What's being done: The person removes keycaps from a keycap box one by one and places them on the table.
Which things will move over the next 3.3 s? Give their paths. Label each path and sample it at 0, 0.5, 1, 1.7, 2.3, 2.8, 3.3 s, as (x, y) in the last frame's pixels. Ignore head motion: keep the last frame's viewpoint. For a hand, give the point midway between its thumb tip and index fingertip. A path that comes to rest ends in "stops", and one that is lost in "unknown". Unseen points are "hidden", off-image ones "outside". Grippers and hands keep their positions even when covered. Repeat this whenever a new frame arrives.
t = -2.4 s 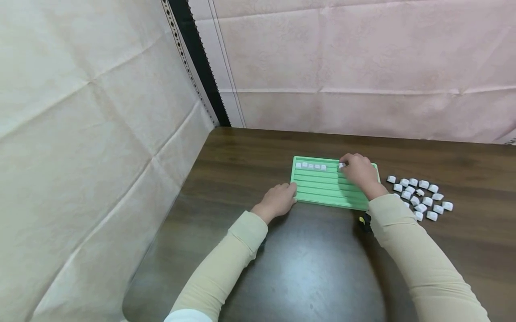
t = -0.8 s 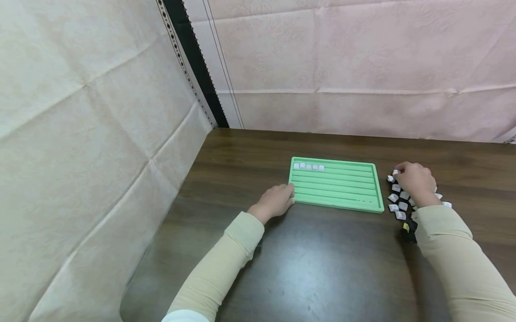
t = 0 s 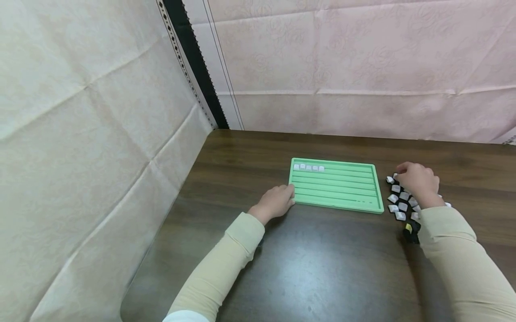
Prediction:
right hand: (395, 173) (386, 165) (363, 160) (331, 163) (318, 165) (318, 167) unknown

